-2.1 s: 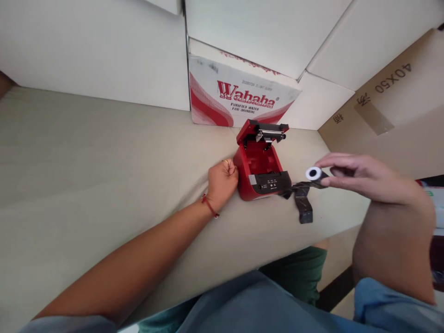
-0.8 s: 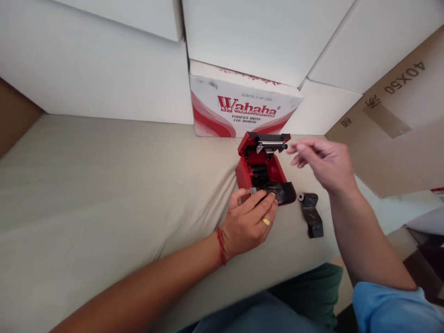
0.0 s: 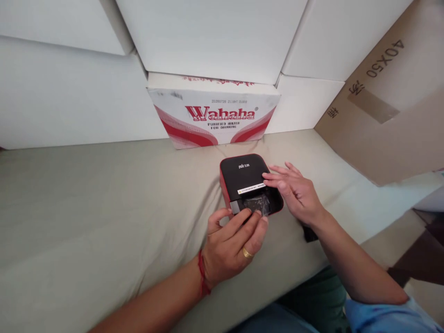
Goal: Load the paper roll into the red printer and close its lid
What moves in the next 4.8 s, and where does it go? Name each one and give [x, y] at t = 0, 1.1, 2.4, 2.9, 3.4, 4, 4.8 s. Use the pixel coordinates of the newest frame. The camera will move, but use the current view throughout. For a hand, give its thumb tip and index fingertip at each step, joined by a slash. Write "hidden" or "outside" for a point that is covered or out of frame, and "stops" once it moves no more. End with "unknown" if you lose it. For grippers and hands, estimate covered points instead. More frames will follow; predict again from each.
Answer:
red printer with black hinged lid: [250, 185] [244, 193] [250, 184] stops
black paper roll with white core: hidden hidden [275, 173] [288, 182] stops
black paper roll with white core: [310, 233] [310, 233] [310, 233] [310, 233] [304, 215] [318, 217] [246, 179]
left hand: [255, 225]/[266, 224] [232, 201]/[213, 165] unknown
right hand: [276, 182]/[260, 182] [282, 218]/[264, 204] [275, 179]/[270, 173] [297, 168]/[293, 163] [304, 198]/[297, 192] [313, 213]/[293, 201] [252, 175]/[242, 174]

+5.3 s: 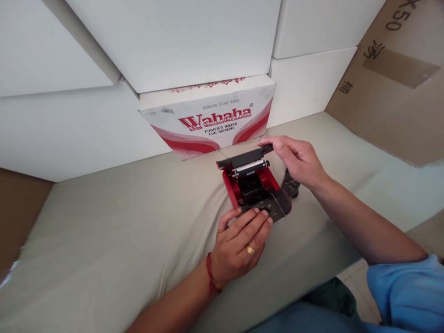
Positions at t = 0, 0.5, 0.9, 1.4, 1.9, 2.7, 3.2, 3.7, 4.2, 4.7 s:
black paper roll with white core: [291, 183] [291, 183] [291, 183] [291, 183] [291, 183] [291, 183] [295, 189] [301, 198] [244, 183] [251, 192]
black paper roll with white core: [250, 187] [250, 187] [250, 187] [250, 187] [250, 187] [316, 197] [326, 199] stops
left hand: [259, 232]/[275, 222] [256, 229]/[271, 226] [252, 235]/[261, 219] [240, 212]/[217, 173] [240, 212]/[226, 176] [239, 213]/[227, 176] [239, 213]/[227, 175] [239, 213]/[227, 175] [255, 236]/[254, 213] [258, 232]/[270, 216]
right hand: [271, 145]/[255, 146] [277, 193]/[267, 197] [279, 214]/[267, 202] [283, 222]/[271, 211] [261, 184]/[256, 191] [316, 200]/[309, 197] unknown

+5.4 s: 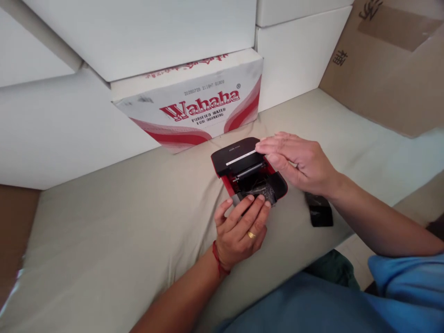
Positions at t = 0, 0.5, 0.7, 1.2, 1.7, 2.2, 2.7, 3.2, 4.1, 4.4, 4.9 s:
black paper roll with white core: [250, 183] [250, 183] [250, 183] [250, 183] [250, 183] [250, 183] [242, 176] [294, 159] [288, 205] stops
black paper roll with white core: [317, 201] [317, 201] [317, 201] [317, 201] [317, 201] [317, 201] [317, 201] [317, 201] [256, 179] [243, 174] [240, 172]
left hand: [258, 217]/[270, 204] [257, 213]/[268, 203] [256, 214]/[269, 202] [232, 199]/[213, 168] [237, 199]/[214, 164] [237, 202]/[221, 167] [235, 201]/[219, 167] [235, 201]/[221, 168] [233, 199]/[221, 169] [241, 218]/[228, 195] [259, 221]/[267, 206]
right hand: [267, 158]/[251, 155] [273, 176]/[260, 176] [274, 178]/[260, 175] [276, 203]/[262, 198] [274, 205]/[262, 199] [264, 175]/[253, 175] [250, 167]/[245, 171] [291, 164]/[290, 163] unknown

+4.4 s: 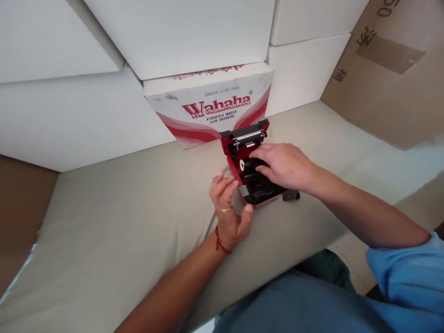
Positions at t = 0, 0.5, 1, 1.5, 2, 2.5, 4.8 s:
black paper roll with white core: [251, 166] [247, 167] [252, 169] [252, 169] hidden hidden [304, 152]
left hand: [248, 205]/[238, 182] [263, 210]/[272, 193] [263, 205]/[280, 190] [266, 208]/[280, 199] [264, 208]/[278, 203] [264, 207]/[274, 204] [241, 188]/[230, 161]
right hand: [259, 166]/[249, 160] [252, 163]/[245, 165] [271, 116]/[265, 121] [267, 124]/[252, 119] [273, 155]/[257, 155] [275, 172]/[260, 171] [305, 164]/[299, 158]

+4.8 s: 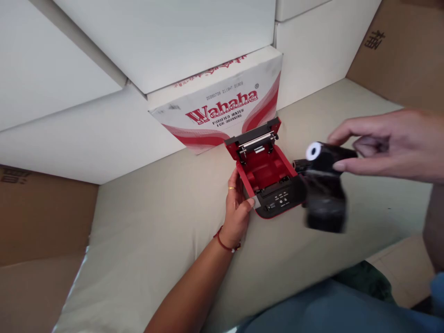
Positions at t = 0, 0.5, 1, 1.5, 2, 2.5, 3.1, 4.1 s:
black paper roll with white core: [300, 166] [303, 166] [321, 181] [258, 170] [266, 177] stops
black paper roll with white core: [327, 156] [353, 197] stops
left hand: [253, 199]/[240, 167] [253, 198]/[240, 166] [253, 198]/[241, 167] [253, 199]/[240, 166] [252, 198]/[237, 168] [276, 214]/[287, 204] [274, 212]/[291, 206] [251, 201]/[230, 165]
right hand: [329, 170]/[321, 159] [310, 163]/[303, 159] [312, 182]/[296, 179] [268, 166]/[258, 165] [291, 212]/[274, 207] [315, 169]/[295, 159] [300, 147]/[276, 156] [302, 201]/[283, 199]

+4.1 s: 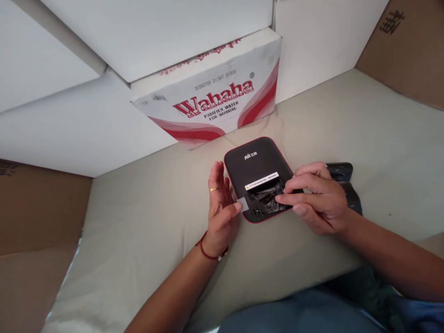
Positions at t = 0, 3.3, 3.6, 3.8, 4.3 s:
black paper roll with white core: [339, 172] [255, 173] stops
right hand: [293, 208]/[273, 204] [254, 174]/[243, 167] [284, 217]/[262, 208] [288, 223]/[264, 211] [297, 108]/[278, 96]

